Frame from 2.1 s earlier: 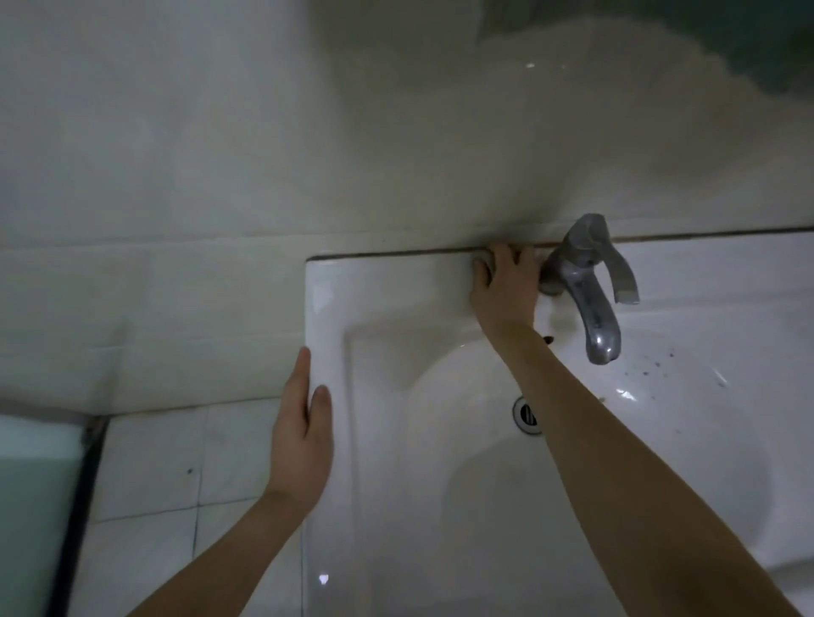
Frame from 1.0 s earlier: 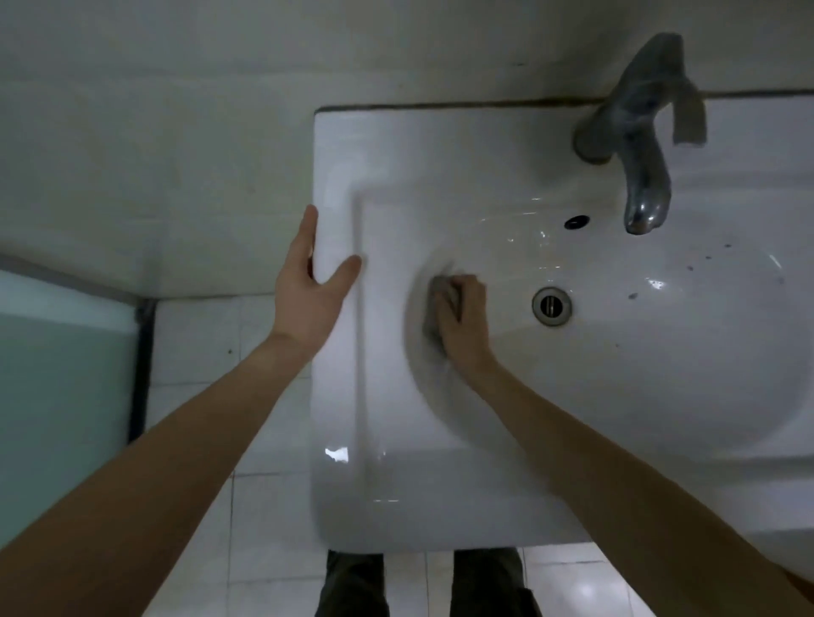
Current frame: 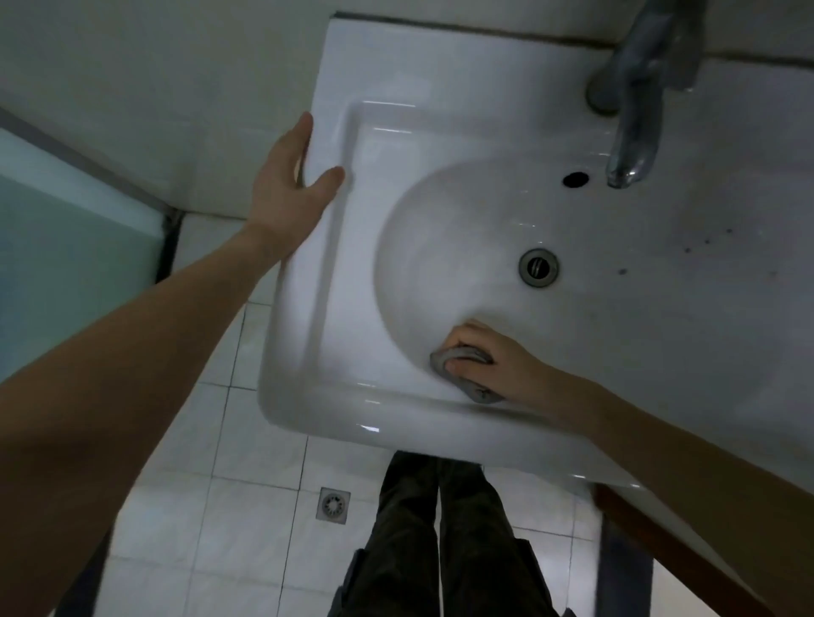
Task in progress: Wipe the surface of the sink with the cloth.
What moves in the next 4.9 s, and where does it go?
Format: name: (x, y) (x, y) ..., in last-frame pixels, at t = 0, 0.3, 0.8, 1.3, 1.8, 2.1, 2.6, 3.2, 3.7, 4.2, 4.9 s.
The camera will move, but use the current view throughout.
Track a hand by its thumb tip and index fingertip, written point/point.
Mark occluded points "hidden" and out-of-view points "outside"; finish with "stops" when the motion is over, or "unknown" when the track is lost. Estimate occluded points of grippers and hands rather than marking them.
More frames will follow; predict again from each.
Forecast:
gray cloth: (466, 370) (533, 373) (482, 364) (728, 290) (646, 373) (706, 194) (529, 349) (717, 266) (542, 388) (572, 393) (446, 261)
left hand: (333, 170)/(301, 122) (416, 300)/(393, 244) (398, 307)/(384, 246) (401, 302)/(385, 244) stops
right hand: (444, 364)/(447, 364) (513, 367)/(522, 375) (472, 366)/(476, 371) (685, 302)/(682, 298) (634, 374)/(640, 371) (680, 204)/(679, 220) (521, 349)/(518, 341) (684, 274)/(688, 262) (523, 387)/(519, 381) (554, 388)/(548, 382) (444, 268)/(441, 261)

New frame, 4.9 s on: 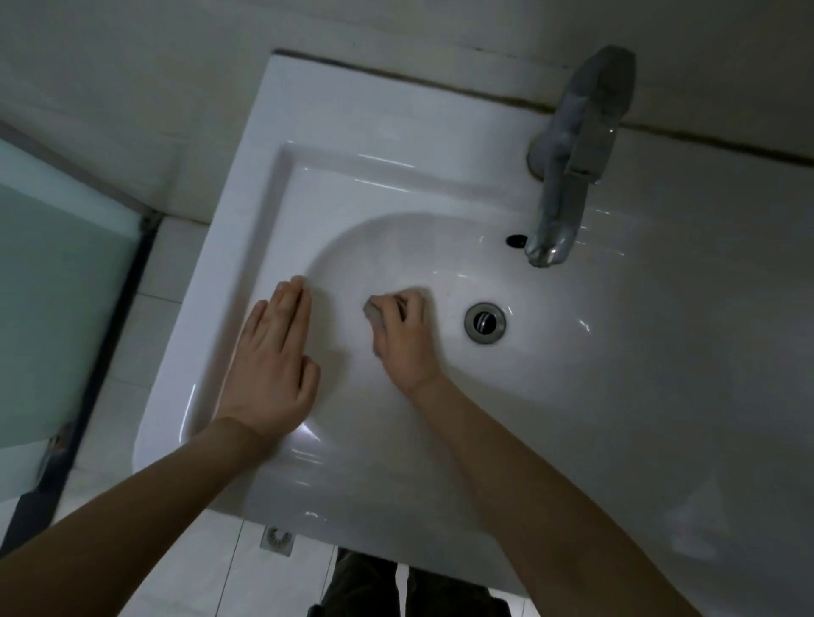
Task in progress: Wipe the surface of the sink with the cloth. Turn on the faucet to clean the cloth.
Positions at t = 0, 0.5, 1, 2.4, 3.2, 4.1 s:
gray cloth: (384, 309) (519, 278) (380, 384) (571, 433) (570, 404) (530, 327)
chrome faucet handle: (599, 125) (599, 125) (599, 125) (599, 125) (610, 100) (608, 93)
left hand: (309, 355)/(303, 290) (307, 356)/(303, 291) (309, 356)/(304, 291) (422, 282)/(415, 248) (626, 59)/(623, 114) (502, 298)/(500, 312)
right hand: (380, 317)/(380, 308) (513, 277)/(528, 272) (373, 389)/(374, 382) (571, 391)/(571, 385) (568, 360)/(570, 358) (566, 310)/(560, 305)

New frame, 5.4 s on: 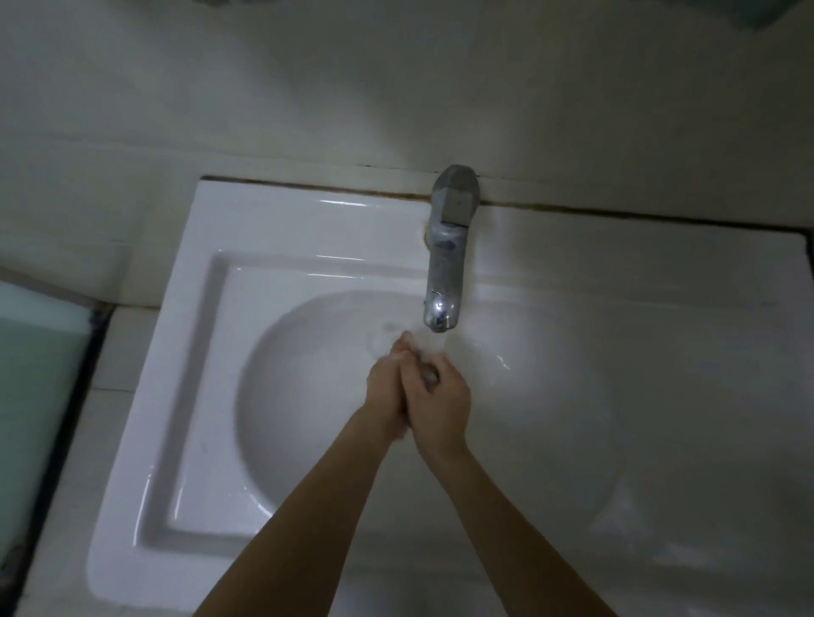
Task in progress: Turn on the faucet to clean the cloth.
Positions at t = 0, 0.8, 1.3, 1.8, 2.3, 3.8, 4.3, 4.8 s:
gray cloth: (426, 377) (435, 374) (443, 397) (383, 378) (463, 380) (473, 430) (460, 461) (465, 446)
left hand: (417, 340)/(429, 362) (421, 357)/(430, 369) (434, 362)/(439, 366) (350, 333)/(358, 356) (426, 332)/(435, 356) (424, 377)/(459, 387) (483, 375)/(434, 417) (422, 348)/(433, 425)
right hand: (404, 355)/(411, 380) (424, 359)/(435, 378) (450, 333)/(458, 353) (418, 333)/(420, 356) (499, 333)/(491, 358) (524, 350)/(509, 400) (474, 402)/(470, 406) (477, 388)/(484, 451)

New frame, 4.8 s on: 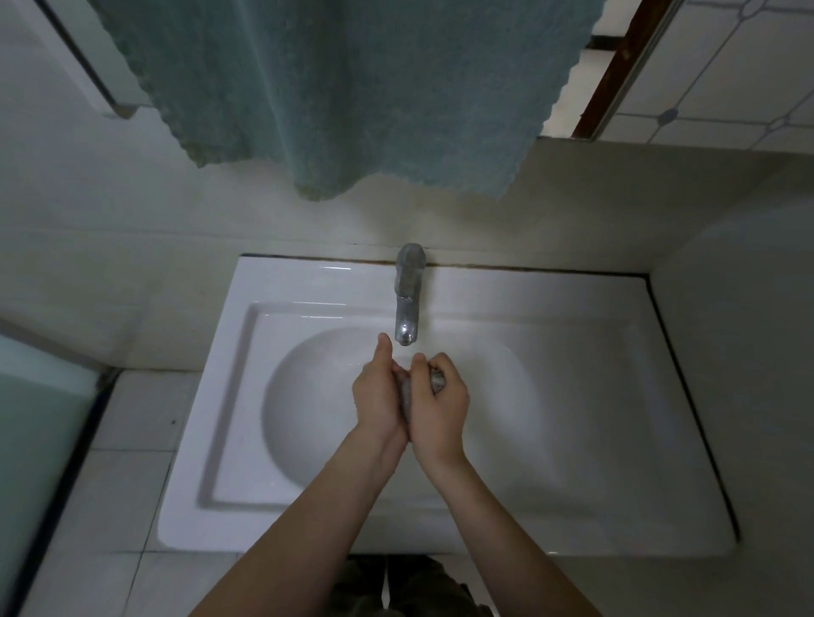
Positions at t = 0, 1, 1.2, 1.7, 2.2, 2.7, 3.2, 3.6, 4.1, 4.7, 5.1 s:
gray cloth: (415, 388) (412, 411) (413, 413) (419, 384) (396, 389) (423, 396) (407, 401) (381, 402) (414, 426) (414, 414) (419, 432)
left hand: (389, 338)/(397, 377) (403, 390)/(404, 399) (401, 390)/(403, 400) (380, 314)/(410, 338) (366, 298)/(390, 332) (393, 381)/(399, 364) (401, 352)/(403, 371) (363, 336)/(390, 346) (433, 398)/(421, 390) (421, 360)/(419, 379) (351, 356)/(369, 365)
right hand: (420, 357)/(424, 387) (422, 388)/(421, 405) (422, 388)/(423, 406) (460, 346)/(449, 367) (429, 368)/(418, 368) (440, 377)/(430, 380) (453, 366)/(444, 375) (418, 393)/(410, 389) (434, 374)/(429, 386) (443, 378)/(437, 391) (441, 356)/(438, 388)

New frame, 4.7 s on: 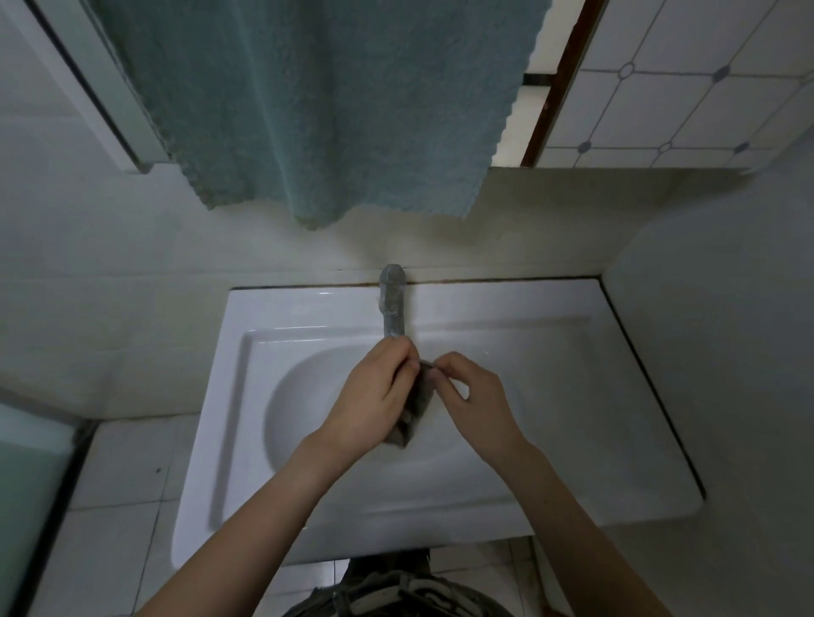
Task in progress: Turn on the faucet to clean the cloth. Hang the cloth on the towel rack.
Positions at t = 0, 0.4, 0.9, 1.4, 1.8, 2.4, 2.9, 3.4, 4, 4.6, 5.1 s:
gray cloth: (412, 405) (419, 414) (202, 524) outside outside outside outside hidden hidden hidden hidden
left hand: (413, 357)/(414, 373) (352, 360)/(368, 368) outside outside outside outside outside unknown
right hand: (433, 372)/(429, 383) (431, 349)/(431, 374) (204, 428)/(218, 480) outside outside outside outside unknown

